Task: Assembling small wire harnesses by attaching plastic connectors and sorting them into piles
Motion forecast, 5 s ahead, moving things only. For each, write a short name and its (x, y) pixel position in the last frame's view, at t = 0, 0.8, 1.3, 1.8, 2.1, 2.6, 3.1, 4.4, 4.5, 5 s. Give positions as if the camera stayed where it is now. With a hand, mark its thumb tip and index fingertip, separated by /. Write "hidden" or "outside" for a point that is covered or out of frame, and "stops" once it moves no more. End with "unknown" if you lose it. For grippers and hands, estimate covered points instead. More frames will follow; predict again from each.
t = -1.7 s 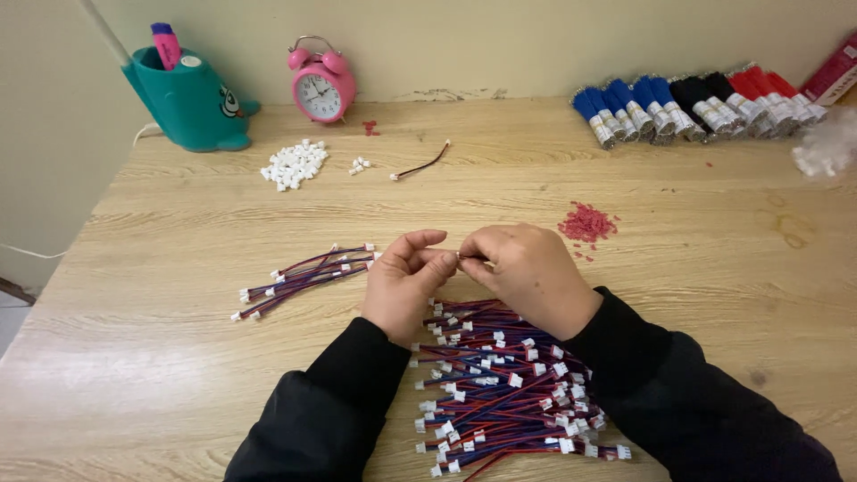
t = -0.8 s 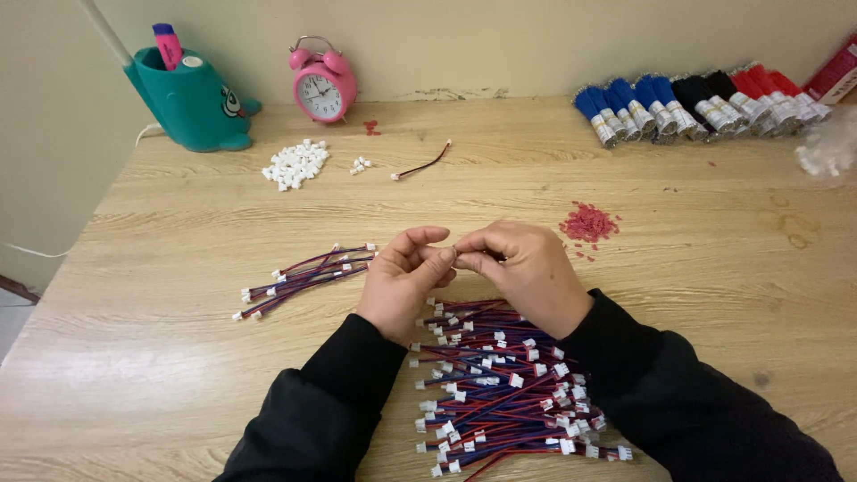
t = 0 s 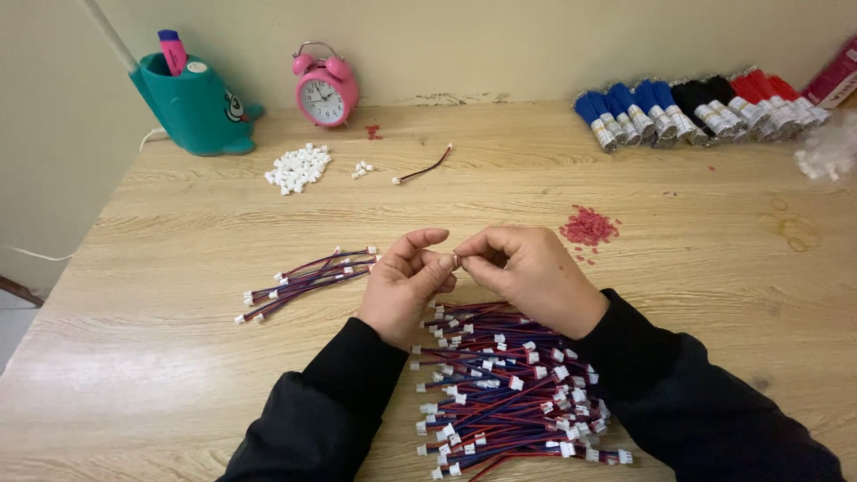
red and blue wire with white connectors: (453, 260) (453, 257) (454, 258) (456, 259) (456, 259) (331, 221) hidden hidden hidden hidden
red and blue wire with white connectors: hidden hidden hidden hidden hidden hidden (474, 304) (475, 273) (478, 267) (485, 261)
left hand: (449, 259)/(442, 236) (448, 256)/(444, 233) (447, 257)/(441, 234) (451, 258)/(446, 237) (452, 257)/(450, 238) (305, 219)/(299, 206) (401, 261)/(406, 245) (453, 269)/(455, 261) (458, 276)/(461, 259) (468, 262)/(469, 248)
right hand: (470, 260)/(457, 255) (466, 260)/(456, 256) (472, 262)/(459, 258) (471, 263)/(461, 257) (468, 261)/(459, 257) (495, 292)/(488, 293) (484, 293)/(495, 291) (483, 278)/(481, 277) (485, 272)/(477, 272) (499, 267)/(492, 262)

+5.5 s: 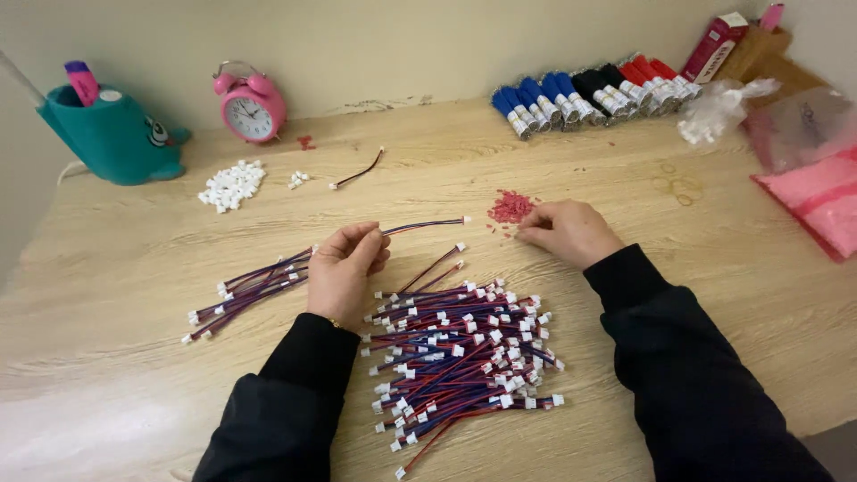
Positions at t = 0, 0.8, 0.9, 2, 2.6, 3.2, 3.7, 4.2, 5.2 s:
red and blue wire with white connectors: (418, 225) (414, 225) (406, 231) (386, 245) stops
right hand: (517, 235)/(521, 227) (461, 238)/(455, 233) (438, 241)/(431, 239) (386, 248)/(380, 237) (385, 241)/(385, 237) (383, 243)/(379, 240) (384, 244)/(382, 243) (392, 246)/(381, 243) (394, 244)/(382, 240)

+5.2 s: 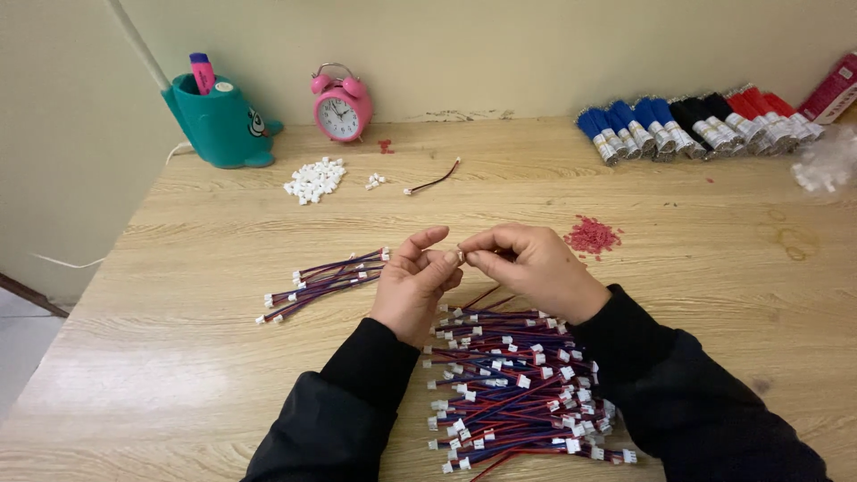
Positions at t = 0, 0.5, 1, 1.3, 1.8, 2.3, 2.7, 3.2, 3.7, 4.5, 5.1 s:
red and blue wire with white connectors: (459, 254) (449, 245) (329, 256) hidden hidden hidden hidden hidden hidden hidden hidden
red and blue wire with white connectors: hidden (483, 295) (481, 294) (480, 260) (476, 260) (486, 254) (483, 257) (480, 265) (454, 260) (454, 264) hidden
left hand: (452, 255)/(444, 233) (454, 250)/(446, 223) (297, 247)/(303, 241) (358, 238)/(366, 217) (445, 259)/(452, 252) (443, 261)/(446, 252) (441, 263)/(445, 251) (449, 258)/(449, 251) (448, 261)/(440, 243) (454, 266)/(445, 246) (652, 390)/(650, 369)
right hand: (474, 259)/(462, 253) (469, 253)/(458, 243) (487, 295)/(494, 287) (491, 263)/(494, 262) (491, 262)/(500, 259) (604, 267)/(604, 261) (576, 267)/(584, 263) (546, 264)/(545, 246) (468, 269)/(461, 247) (456, 271)/(453, 265) (667, 402)/(664, 388)

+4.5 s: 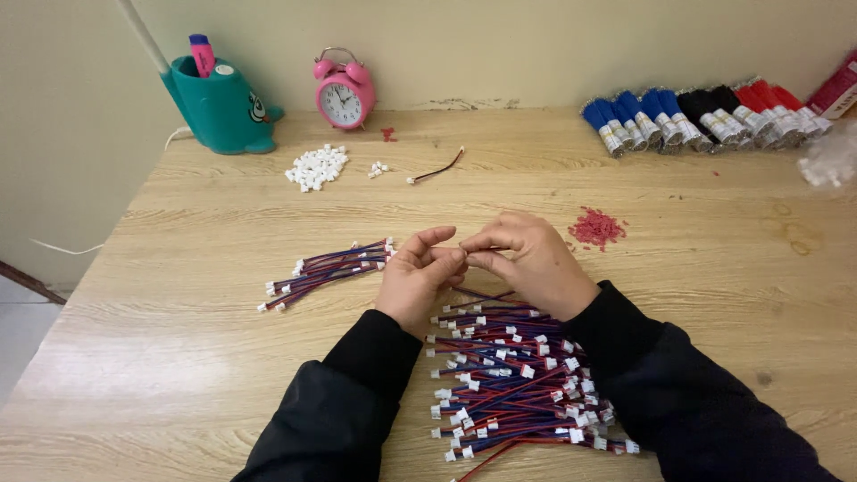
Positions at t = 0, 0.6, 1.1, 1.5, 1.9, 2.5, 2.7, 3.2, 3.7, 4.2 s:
red and blue wire with white connectors: (461, 250) hidden hidden hidden hidden (494, 236) (494, 237) (500, 231) (496, 235) (497, 237)
left hand: (460, 254)/(450, 234) (654, 379)/(652, 359) unknown
right hand: (463, 257)/(460, 251) (668, 392)/(666, 378) unknown

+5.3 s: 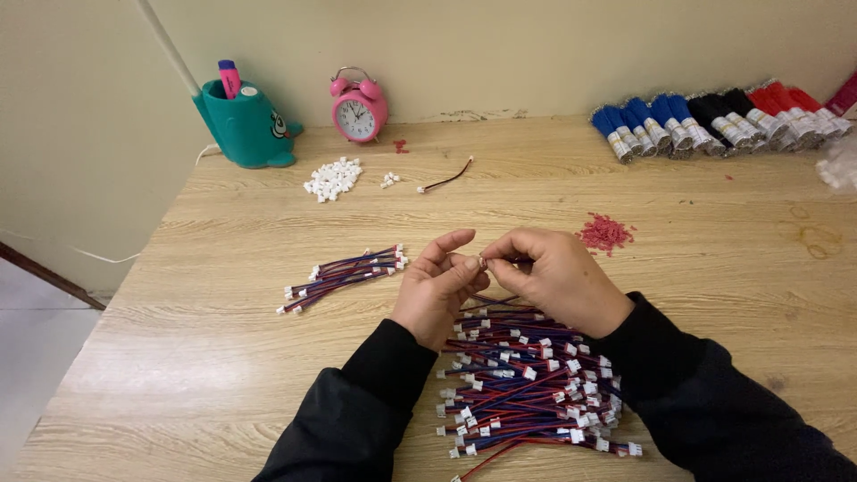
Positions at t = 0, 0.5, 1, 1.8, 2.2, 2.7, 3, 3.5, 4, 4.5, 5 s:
red and blue wire with white connectors: (481, 261) (478, 260) (480, 262) (399, 234) hidden hidden hidden hidden hidden hidden hidden
red and blue wire with white connectors: hidden hidden hidden (491, 299) (492, 302) (491, 270) (488, 254) (488, 263) stops
left hand: (476, 261)/(470, 236) (476, 260)/(472, 236) (476, 263)/(468, 235) (367, 236)/(369, 216) (352, 242)/(356, 221) (459, 272)/(462, 263) (452, 260)/(452, 251) (455, 263)/(456, 259) (462, 263)/(463, 252) (473, 263)/(474, 255) (471, 263)/(472, 255)
right hand: (495, 265)/(484, 256) (484, 263)/(478, 255) (494, 262)/(481, 255) (502, 274)/(495, 266) (501, 301)/(512, 296) (518, 259)/(522, 262) (591, 252)/(591, 245) (575, 258)/(579, 255) (517, 263)/(519, 246) (496, 277)/(490, 260) (496, 266)/(492, 256)

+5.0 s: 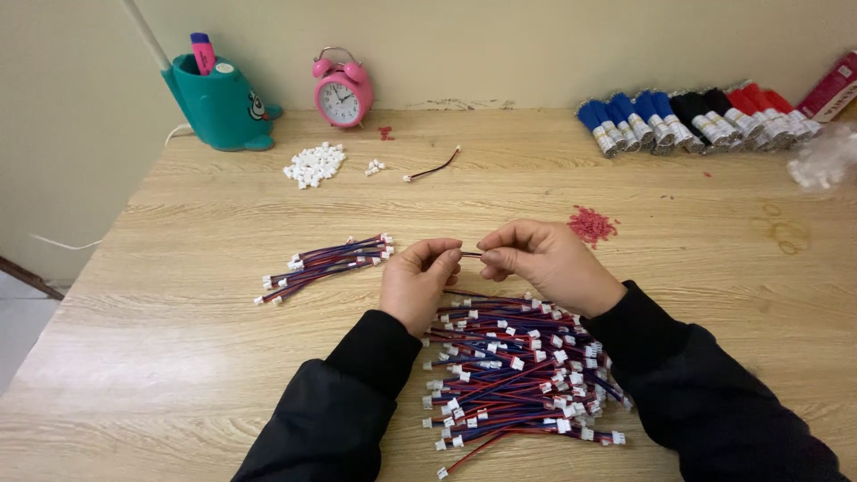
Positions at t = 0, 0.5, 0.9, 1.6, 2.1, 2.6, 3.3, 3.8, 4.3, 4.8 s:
red and blue wire with white connectors: (469, 253) (465, 254) (463, 250) (462, 256) (459, 258) (465, 265) (460, 257) (355, 285) stops
red and blue wire with white connectors: hidden hidden hidden hidden hidden hidden (478, 295) (471, 296) (489, 271) (480, 261)
left hand: (458, 252)/(459, 245) (456, 252)/(452, 240) (454, 251)/(445, 234) (458, 258)/(447, 229) (457, 260)/(445, 228) (465, 268)/(460, 237) (459, 264)/(456, 221) (305, 250)/(306, 234) (451, 275)/(457, 266) (457, 275)/(456, 259)
right hand: (485, 256)/(480, 245) (481, 261)/(480, 239) (470, 255)/(469, 247) (468, 260)/(468, 251) (464, 261)/(461, 255) (470, 269)/(466, 262) (468, 259)/(458, 246) (475, 298)/(487, 293) (527, 241)/(525, 239) (559, 242)/(565, 242)

